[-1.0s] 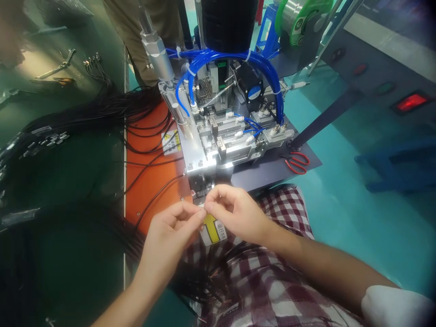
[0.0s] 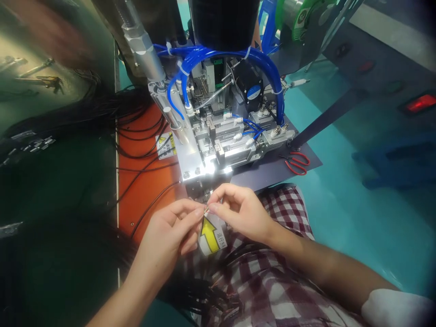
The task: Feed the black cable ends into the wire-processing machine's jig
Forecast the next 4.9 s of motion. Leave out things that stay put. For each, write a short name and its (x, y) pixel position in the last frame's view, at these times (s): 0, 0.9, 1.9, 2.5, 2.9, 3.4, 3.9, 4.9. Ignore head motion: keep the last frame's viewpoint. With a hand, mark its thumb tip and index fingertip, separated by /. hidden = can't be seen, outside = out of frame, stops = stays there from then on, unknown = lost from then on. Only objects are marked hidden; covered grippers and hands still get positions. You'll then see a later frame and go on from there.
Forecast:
right hand: (209, 208)/(210, 208) (206, 210)/(209, 211) (200, 219)/(212, 212) (205, 214)/(209, 211) (209, 214)/(213, 214) (211, 210)/(212, 216) (208, 212)/(216, 217) (207, 221)/(212, 227)

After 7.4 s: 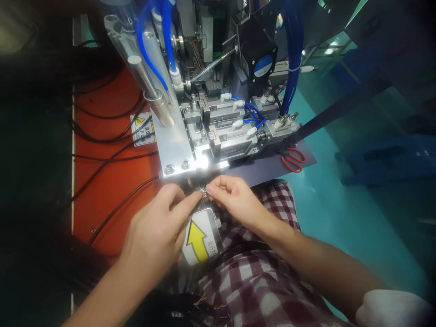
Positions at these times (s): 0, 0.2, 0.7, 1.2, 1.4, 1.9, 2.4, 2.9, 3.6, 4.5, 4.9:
right hand: (203, 188)/(210, 195) (204, 187)/(210, 196) (204, 187)/(211, 195) (205, 183)/(209, 190) (201, 184)/(206, 189) (208, 187)/(211, 194) (205, 195)/(210, 202) (213, 193)/(212, 202) (203, 188)/(204, 195) (207, 186)/(207, 192) (208, 187)/(210, 194)

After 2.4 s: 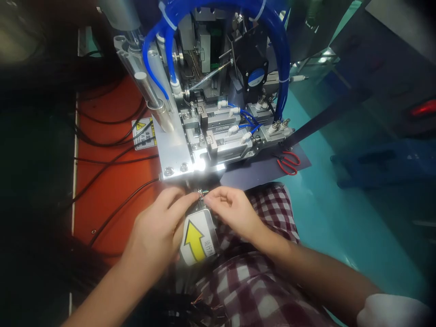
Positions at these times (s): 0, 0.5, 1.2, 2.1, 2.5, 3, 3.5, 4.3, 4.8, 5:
black cable with stripped ends: (202, 195) (201, 194) (195, 196) (197, 195) (198, 196) (193, 195) (192, 198) (161, 208) (164, 205) (164, 205)
left hand: (184, 207)/(197, 197) (185, 207)/(197, 196) (183, 204)/(194, 198) (183, 204)/(194, 199) (184, 205)/(194, 198) (175, 209)/(189, 201) (171, 207)/(189, 202) (138, 223)/(153, 212) (131, 225)/(154, 210) (129, 225)/(155, 209)
right hand: (202, 196)/(207, 203) (210, 195)/(209, 203) (200, 189)/(201, 196) (204, 188)/(205, 194) (205, 189)/(207, 195) (201, 185)/(211, 199) stops

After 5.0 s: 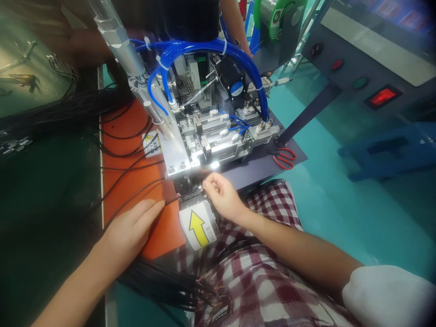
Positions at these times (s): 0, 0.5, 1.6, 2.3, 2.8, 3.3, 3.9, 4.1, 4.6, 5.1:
black cable with stripped ends: (172, 201) (171, 200) (159, 177) (147, 195) stops
black cable with stripped ends: hidden hidden hidden hidden (127, 216) (166, 213) (199, 210) (197, 209) (194, 212) (193, 211)
left hand: (146, 216)/(164, 204) (147, 217)/(166, 205) (148, 181)/(156, 183) (161, 243)/(178, 227) (118, 238)/(125, 217) unknown
right hand: (202, 183)/(210, 191) (218, 188)/(214, 189) (236, 226)/(239, 231) (200, 282)/(193, 282) (193, 285)/(178, 265) outside/(156, 314) (205, 212)/(209, 217) (206, 204)/(206, 206) (203, 207)/(197, 208) (200, 207)/(196, 209)

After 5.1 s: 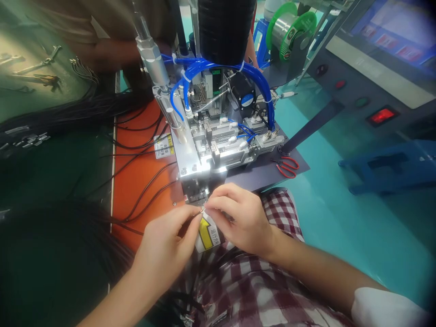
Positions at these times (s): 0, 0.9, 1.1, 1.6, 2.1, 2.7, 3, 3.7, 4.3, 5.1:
left hand: (200, 218)/(204, 219) (201, 215)/(201, 215) (200, 214)/(201, 216) (200, 206)/(202, 209) (193, 212)/(197, 211) (200, 210)/(192, 214) (201, 209)/(194, 216) (201, 209)/(194, 215) (200, 209)/(194, 214) (200, 207)/(196, 211)
right hand: (210, 208)/(206, 210) (205, 210)/(205, 204) (204, 209)/(204, 213) (203, 209)/(205, 216) (198, 209)/(206, 215) (200, 216)/(204, 222) (204, 213)/(204, 210) (202, 206)/(203, 209) (208, 211)/(196, 210) (209, 211)/(198, 210)

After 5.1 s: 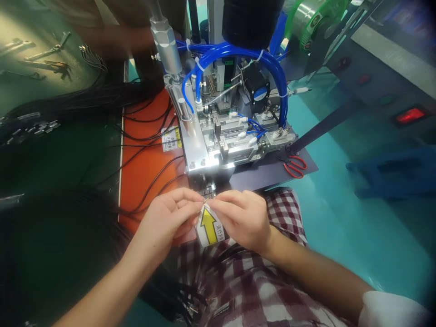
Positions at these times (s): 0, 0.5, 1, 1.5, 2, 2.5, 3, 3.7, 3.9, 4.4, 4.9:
black cable with stripped ends: (204, 204) (204, 204) (204, 207) (206, 205) (205, 202) (207, 202) (208, 201) (206, 197) (207, 198) (212, 187) (214, 186)
left hand: (207, 202)/(203, 206) (207, 201)/(202, 206) (206, 198)/(202, 205) (211, 200)/(203, 206) (210, 199)/(203, 207) (208, 203)/(202, 205) (209, 201)/(203, 204) (207, 195)/(201, 202) (207, 196)/(201, 205) (208, 194)/(209, 191) (203, 193)/(212, 189)
right hand: (216, 207)/(205, 205) (209, 203)/(208, 203) (207, 207)/(211, 210) (208, 200)/(211, 204) (208, 199)/(207, 201) (210, 196)/(215, 207) (211, 192)/(216, 205) (207, 201)/(211, 208) (208, 199)/(212, 208) (216, 184)/(221, 193) (217, 182)/(222, 190)

